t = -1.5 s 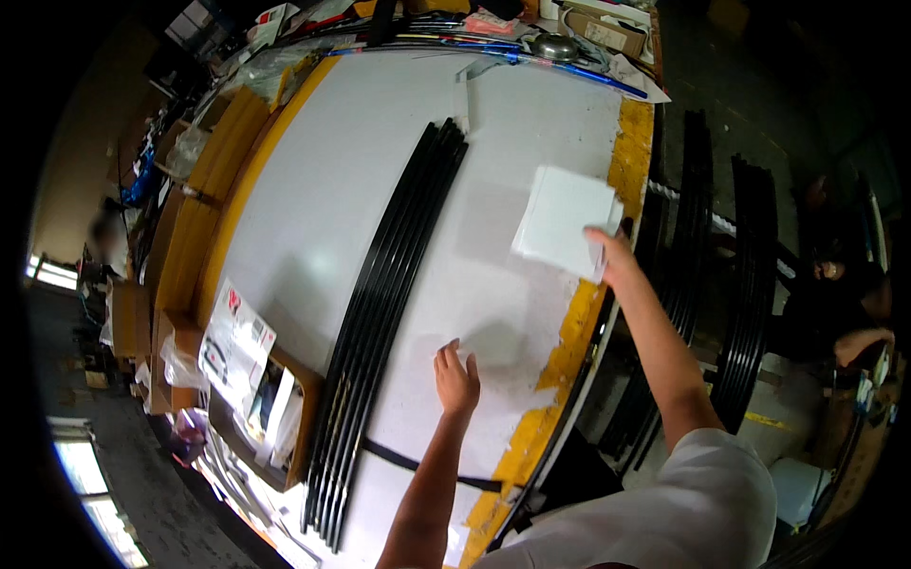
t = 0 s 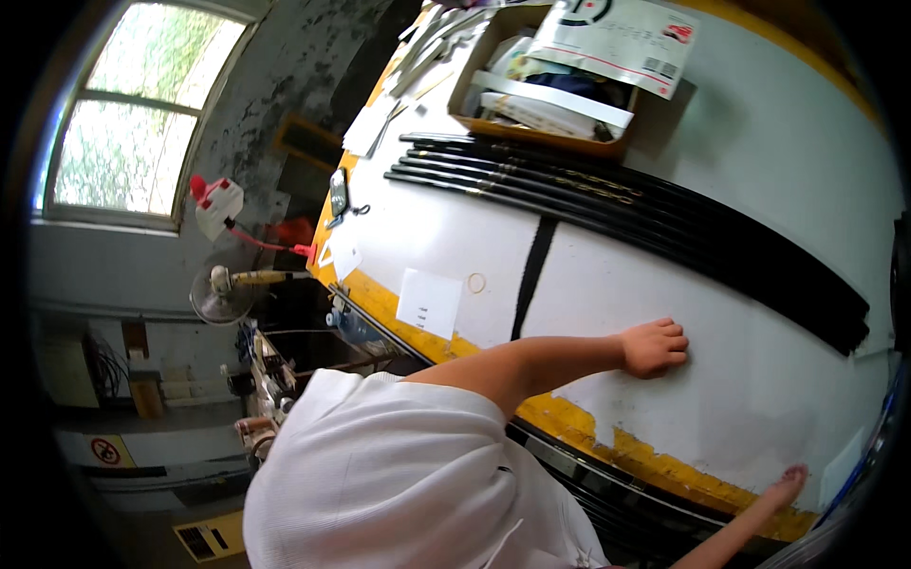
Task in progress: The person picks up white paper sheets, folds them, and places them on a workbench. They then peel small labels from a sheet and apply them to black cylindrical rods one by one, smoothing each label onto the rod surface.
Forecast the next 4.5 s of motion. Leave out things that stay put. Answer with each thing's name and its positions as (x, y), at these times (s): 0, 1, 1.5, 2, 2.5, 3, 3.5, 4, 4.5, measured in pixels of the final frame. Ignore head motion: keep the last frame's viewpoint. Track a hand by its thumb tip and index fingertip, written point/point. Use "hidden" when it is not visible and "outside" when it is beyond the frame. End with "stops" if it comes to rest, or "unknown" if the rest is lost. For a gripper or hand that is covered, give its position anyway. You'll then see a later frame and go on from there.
white sheets with rows of printed labels: hidden (382, 120) (382, 120) (387, 124) (351, 118) (440, 234) (442, 242) stops
left hand: (667, 367)/(676, 361) (356, 308)/(356, 305) (332, 355)/(334, 353) (329, 353)/(332, 351) (327, 349)/(330, 346) (358, 353)/(361, 350) (453, 409)/(457, 406) (461, 395)/(464, 392) (455, 363)/(460, 360)
right hand: (800, 471)/(802, 466) (403, 179)/(405, 176) (382, 148)/(384, 132) (389, 144)/(392, 145) (371, 126)/(371, 126) (454, 277)/(455, 265) (632, 373)/(637, 366) (662, 410)/(674, 398) (664, 396)/(675, 383)

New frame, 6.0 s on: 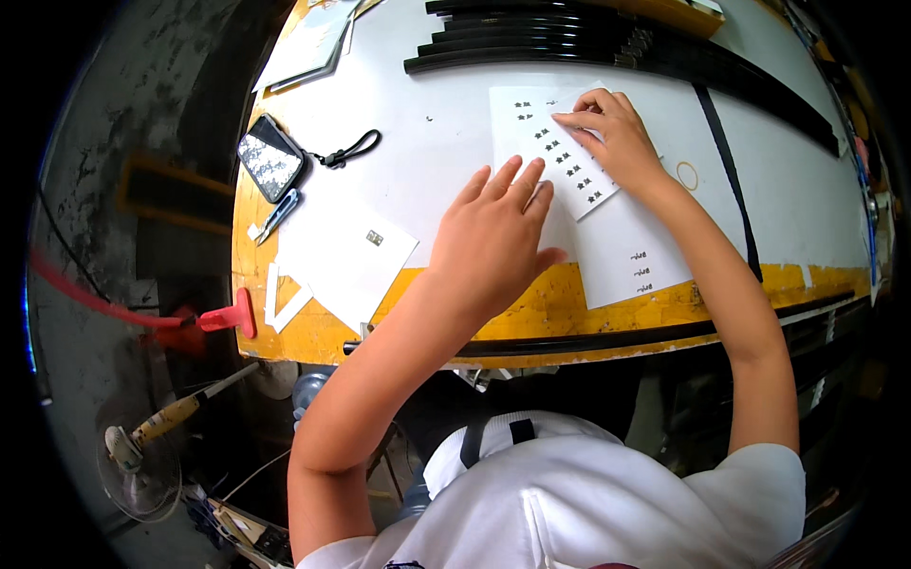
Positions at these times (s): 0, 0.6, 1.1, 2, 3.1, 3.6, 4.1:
white sheets with rows of printed labels: (581, 164) (565, 165) (562, 165) (555, 165) (579, 169) (577, 237) (577, 237)
clear label with gold characters: (525, 117) (536, 118) (544, 119) (544, 122) (552, 134) (572, 386) (494, 420)
left hand: (559, 247)/(550, 182) (571, 267)/(571, 196) unknown
right hand: (572, 133)/(562, 115) (549, 134)/(542, 117) (541, 121)/(542, 113) (540, 136)/(541, 119) (563, 106)/(558, 112) (613, 358)/(600, 352) (511, 414)/(515, 404)

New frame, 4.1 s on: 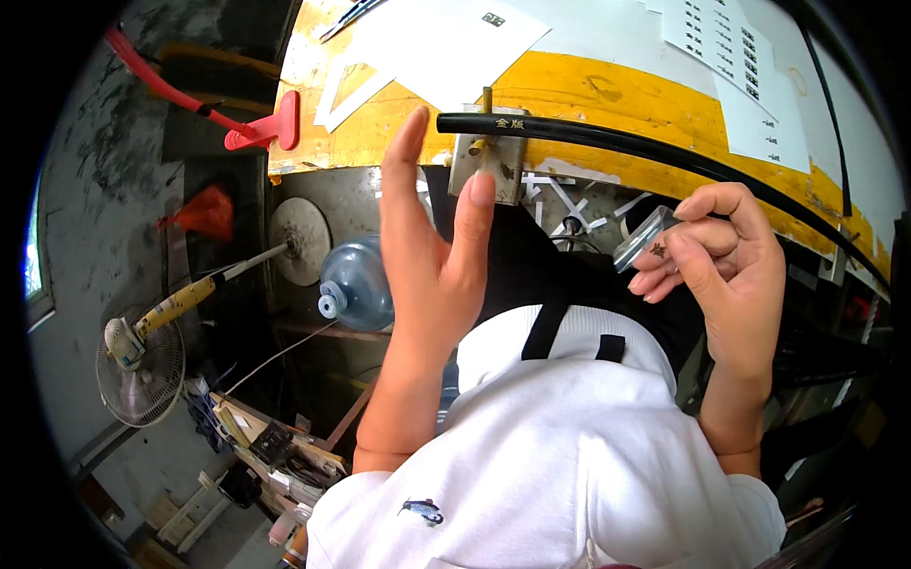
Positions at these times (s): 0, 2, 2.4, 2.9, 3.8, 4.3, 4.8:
clear label with gold characters: (648, 242) (542, 132) (544, 136) (544, 136) (543, 138) (558, 145) (544, 142)
left hand: (490, 180)/(431, 122) (503, 134)/(481, 139) (502, 138)/(478, 146) stops
right hand: (674, 233)/(680, 219) (572, 144)/(575, 136) (574, 150)/(573, 143) (578, 150)/(582, 146) (575, 150)/(577, 146) (572, 203)/(556, 137) (598, 221)/(575, 136)

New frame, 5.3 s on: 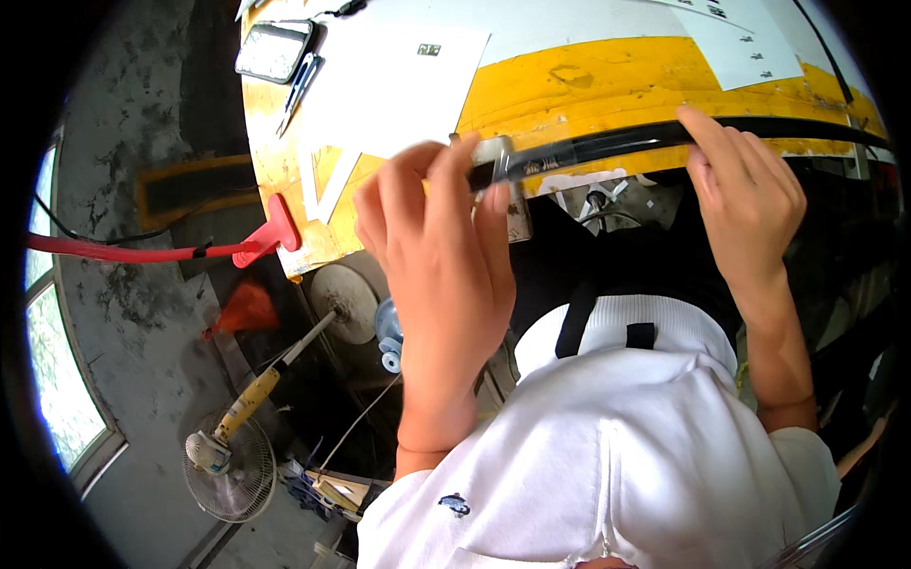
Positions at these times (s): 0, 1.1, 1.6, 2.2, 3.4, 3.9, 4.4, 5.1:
black rod: (669, 134) (877, 229) (897, 291) (879, 253) hidden hidden hidden hidden
clear label with gold characters: (538, 164) (822, 276) hidden hidden hidden hidden hidden hidden
left hand: (496, 192)/(480, 155) (784, 312)/(798, 277) (795, 320)/(822, 306) (755, 271)/(765, 256) (866, 234)/(828, 167) (708, 83)/(695, 24) (731, 106)/(716, 36) (749, 168)/(741, 85)
right hand: (705, 152)/(689, 107) (863, 246)/(848, 241) (862, 285)/(871, 285) (841, 276)/(843, 285) unknown

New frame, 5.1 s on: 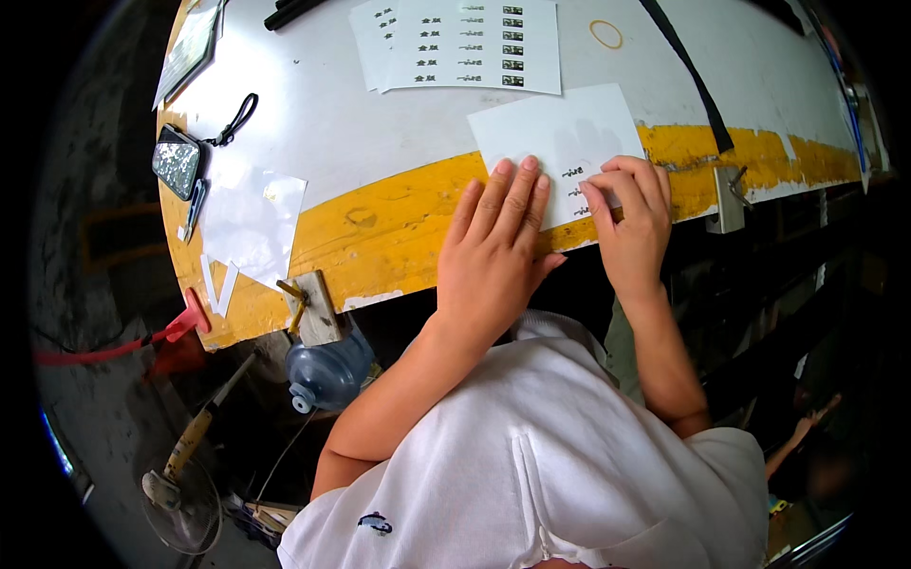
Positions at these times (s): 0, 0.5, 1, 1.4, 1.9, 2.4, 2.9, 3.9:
white sheet with three labels: (558, 147) (557, 147) (638, 146) stops
black rod with gold rings: outside outside outside outside outside (814, 196) (778, 245) (742, 245)
clear label with gold script: (572, 172) (573, 171) (631, 188) (676, 223) (762, 224) (844, 310) (794, 293) (774, 295)
right hand: (589, 186)/(598, 169) (593, 163)/(605, 159) (650, 187)/(656, 180) (695, 226)/(702, 224) (772, 229)/(776, 224) (857, 322)/(861, 316) (817, 303)/(835, 308) (809, 321)/(816, 313)

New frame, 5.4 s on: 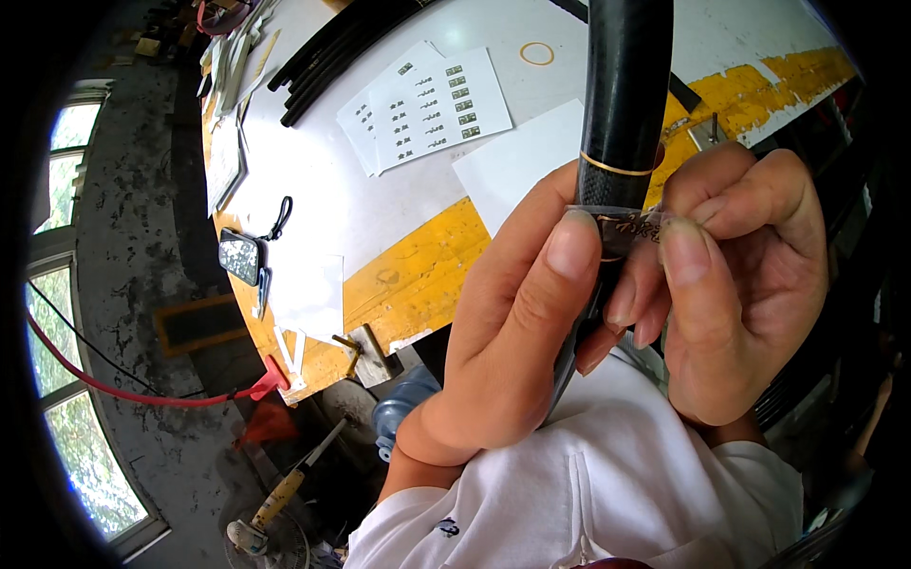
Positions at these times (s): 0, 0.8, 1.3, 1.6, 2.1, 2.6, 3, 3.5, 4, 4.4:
black rod with gold rings: (615, 199) (597, 220) (607, 221) (612, 224) (612, 223) (635, 216) (658, 210) (675, 196) (737, 178) (847, 108)
clear label with gold script: (623, 225) (602, 238) (604, 229) (612, 235) (610, 230) hidden hidden hidden hidden hidden
left hand: (569, 214)/(633, 146) (535, 211)/(620, 158) (557, 218)/(648, 191) (550, 188)/(647, 276) (522, 173)/(622, 300) (569, 202)/(649, 274) (637, 301)/(641, 234) (650, 287)/(650, 239) (677, 316)/(686, 252) (622, 306)/(622, 276)
right hand: (684, 228)/(714, 221) (677, 232)/(689, 219) (647, 241)/(659, 132) (614, 243)/(580, 153) (617, 217)/(584, 178) (628, 216)/(609, 202) (618, 221)/(611, 149) (642, 174)/(648, 118) (785, 44)/(767, 44) (820, 56)/(819, 69)

